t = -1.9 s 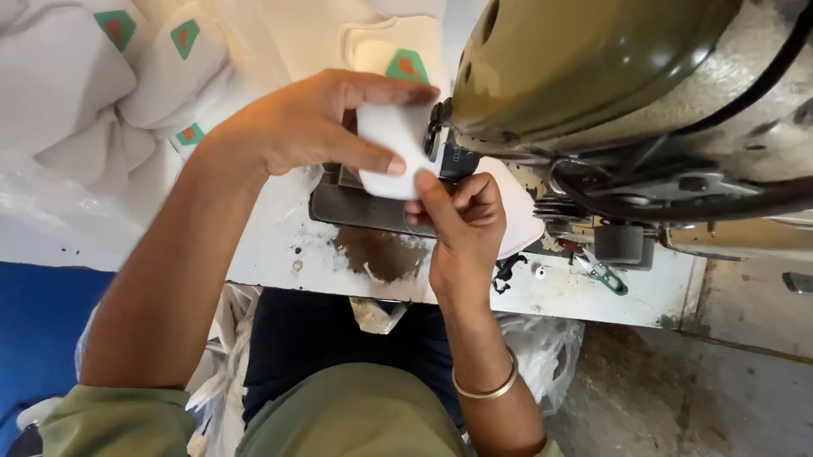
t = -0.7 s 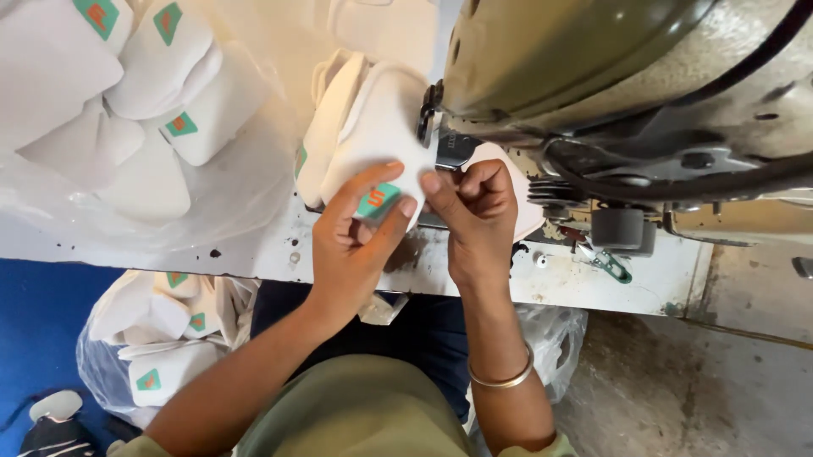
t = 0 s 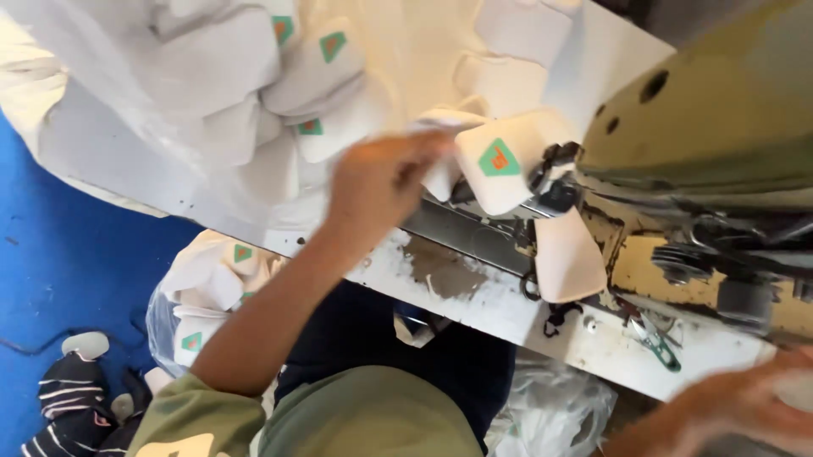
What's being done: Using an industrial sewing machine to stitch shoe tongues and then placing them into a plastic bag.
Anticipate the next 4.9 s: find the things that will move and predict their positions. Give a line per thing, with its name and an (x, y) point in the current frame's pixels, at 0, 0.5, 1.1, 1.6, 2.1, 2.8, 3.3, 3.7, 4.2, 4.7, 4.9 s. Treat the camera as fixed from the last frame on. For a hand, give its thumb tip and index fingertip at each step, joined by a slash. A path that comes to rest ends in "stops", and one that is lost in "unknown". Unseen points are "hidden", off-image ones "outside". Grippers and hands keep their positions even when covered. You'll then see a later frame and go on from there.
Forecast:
white shoe tongue with green logo: hidden (280, 110) (444, 300) (454, 319) (484, 241) (492, 186) (520, 154) (478, 152) (483, 188) (502, 159) (519, 157)
left hand: (436, 154)/(442, 134) (295, 164)/(296, 154) (440, 349)/(448, 318) (461, 344)/(477, 313) (523, 301)/(528, 235) (497, 247)/(519, 170) (517, 203)/(555, 139) (518, 210)/(510, 154) (480, 249)/(484, 223) (513, 211)/(514, 169) (527, 191)/(532, 157)
right hand: (737, 338)/(749, 333) (421, 306)/(427, 269) (474, 299)/(456, 286) (487, 336)/(479, 318) (529, 253)/(536, 241) (793, 350)/outside (534, 215)/(550, 242) (540, 212)/(557, 242) (533, 209)/(556, 231) (749, 326)/(761, 354) outside

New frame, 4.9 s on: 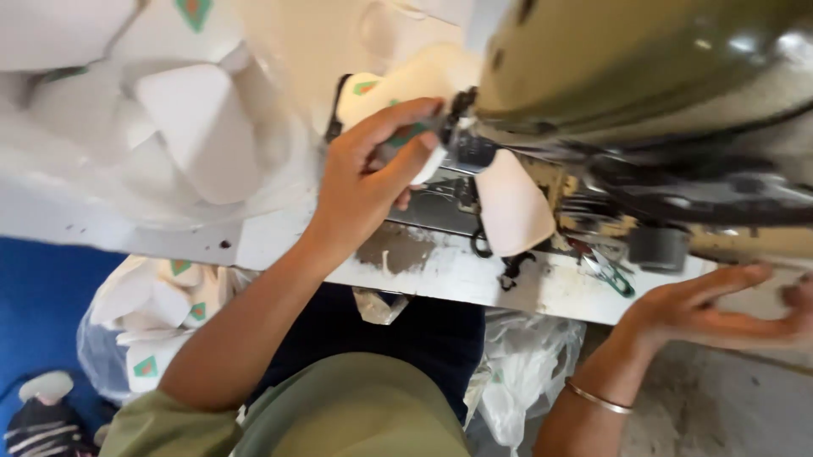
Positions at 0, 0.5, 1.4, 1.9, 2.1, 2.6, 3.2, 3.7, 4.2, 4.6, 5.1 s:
white shoe tongue with green logo: (197, 131) (198, 146) (372, 296) (401, 238) (403, 165) (399, 143) (413, 108) (363, 110) (377, 165) (393, 133) (403, 123)
left hand: (429, 144)/(432, 105) (255, 179)/(153, 133) (375, 328)/(396, 301) (447, 311)/(441, 244) (451, 240)/(426, 152) (418, 222)/(423, 130) (414, 172)/(450, 92) (400, 162)/(378, 103) (403, 229)/(399, 192) (419, 188)/(413, 142) (224, 91)/(218, 68)
right hand: (760, 267)/(808, 284) (611, 260)/(646, 255) (413, 312)/(407, 294) (452, 243)/(448, 227) (463, 187)/(480, 188) (727, 252)/(776, 275) (448, 174)/(474, 198) (445, 165)/(474, 188) (438, 172)/(467, 191) (645, 240)/(689, 259) (729, 269)/(771, 283)

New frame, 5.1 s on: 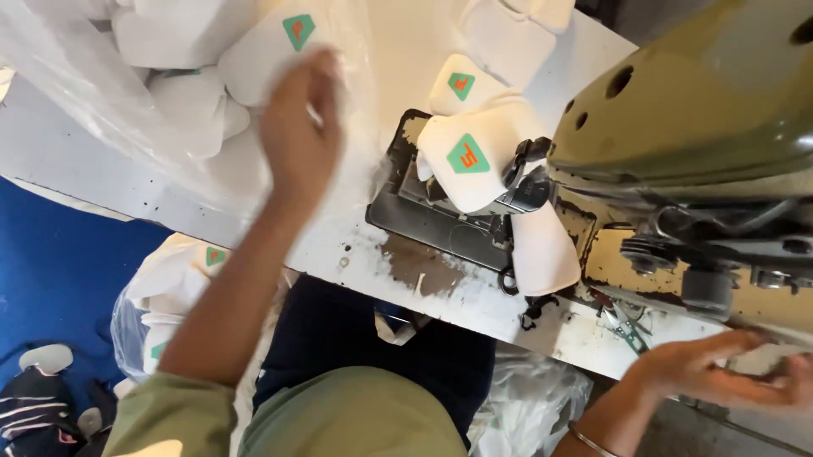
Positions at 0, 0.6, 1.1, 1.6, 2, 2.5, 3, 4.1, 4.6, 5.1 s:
white shoe tongue with green logo: (273, 55) (356, 214) (448, 315) (477, 204) (482, 175) (500, 159) (502, 124) (473, 175) (483, 159) (479, 157)
left hand: (337, 87)/(338, 66) (354, 199)/(346, 169) (456, 364)/(471, 320) (518, 269)/(505, 194) (505, 240)/(507, 161) (494, 219)/(521, 145) (508, 179)/(532, 110) (489, 239)/(485, 195) (474, 184)/(484, 160) (293, 142)/(243, 93)
right hand: (758, 340)/(798, 361) (483, 293)/(476, 272) (485, 328)/(478, 316) (523, 208)/(551, 228) (801, 333)/outside (576, 249)/(579, 250) (521, 194)/(536, 221) (519, 212)/(540, 231) (737, 344)/(781, 365) (513, 295)/(531, 270)

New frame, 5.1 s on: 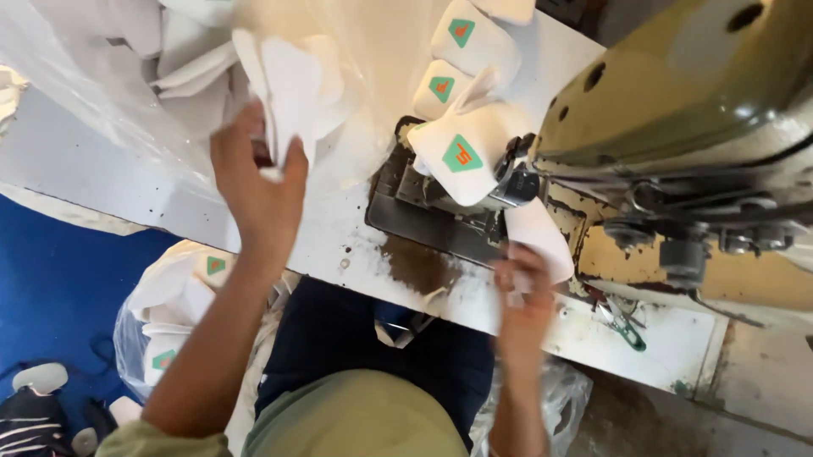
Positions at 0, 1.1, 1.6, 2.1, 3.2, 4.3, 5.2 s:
white shoe tongue with green logo: (287, 95) (433, 330) (446, 339) (476, 346) (465, 175) (470, 136) (451, 194)
left hand: (298, 147)/(253, 102) (412, 335)/(443, 314) (453, 381)/(477, 363) (486, 401)/(507, 350) (476, 240)/(488, 170) (492, 196)/(505, 134) (425, 239)/(424, 207)
right hand: (508, 283)/(524, 259) (457, 313)/(425, 298) (464, 353)/(453, 345) (503, 368)/(496, 343) (744, 315)/(785, 332) (515, 197)/(526, 218) (494, 204)/(516, 225)

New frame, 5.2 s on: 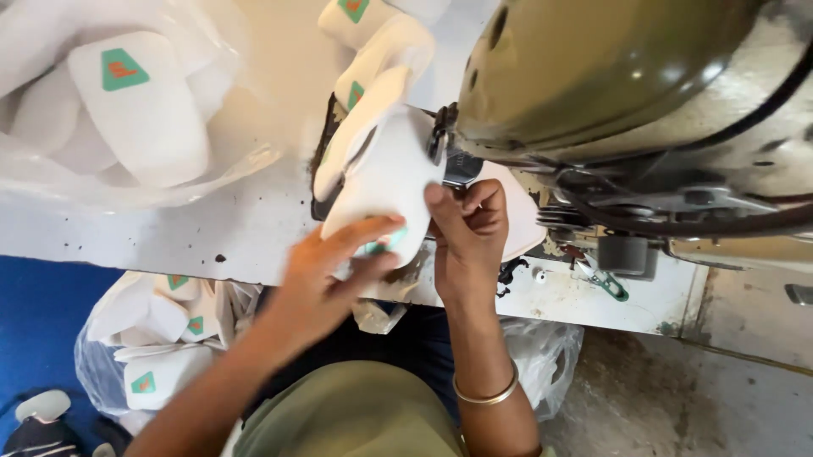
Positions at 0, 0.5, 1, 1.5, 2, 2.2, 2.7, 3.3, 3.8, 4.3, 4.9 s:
white shoe tongue with green logo: (385, 188) (385, 167) (386, 157) (389, 140) stops
large clear plastic bag of shoe tongues: (114, 89) (102, 89) (157, 122) (110, 122) outside outside outside outside outside (46, 63) (50, 97)
left hand: (365, 244)/(355, 208) (183, 172)/(174, 150) (268, 219)/(267, 192) (284, 228)/(280, 199) (130, 228)/(54, 213) outside outside (8, 258)/outside outside outside outside
right hand: (439, 192)/(469, 210) (430, 198)/(460, 211) (435, 193)/(477, 220) (348, 253)/(366, 253) (180, 223)/(180, 132) (190, 226)/(182, 140) (206, 210)/(203, 118) (143, 205)/(148, 105) outside outside outside

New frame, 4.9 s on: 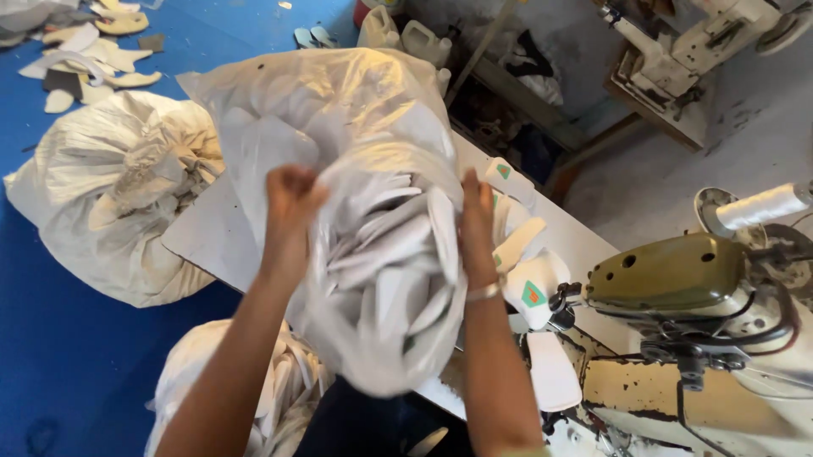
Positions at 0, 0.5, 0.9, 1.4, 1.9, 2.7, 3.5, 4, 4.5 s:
white shoe tongue with green logo: hidden hidden hidden hidden hidden (441, 250) (506, 394) (505, 417) (513, 419)
large clear plastic bag of shoe tongues: (349, 190) (354, 170) (345, 151) (343, 165) (332, 153) (337, 174) stops
left hand: (319, 189)/(302, 174) (360, 304)/(359, 283) (344, 304)/(351, 290) (357, 324)/(355, 301) (358, 321)/(351, 305) (427, 280)/(423, 256) (496, 453)/(508, 428) (515, 432)/(520, 401) outside/(529, 426)
right hand: (471, 176)/(462, 178) (438, 275)/(464, 253) (479, 245)/(470, 239) (481, 267)/(466, 250) (452, 268)/(436, 253) (463, 348)/(478, 324) (520, 393)/(496, 377) outside/(504, 437) outside/(541, 445)

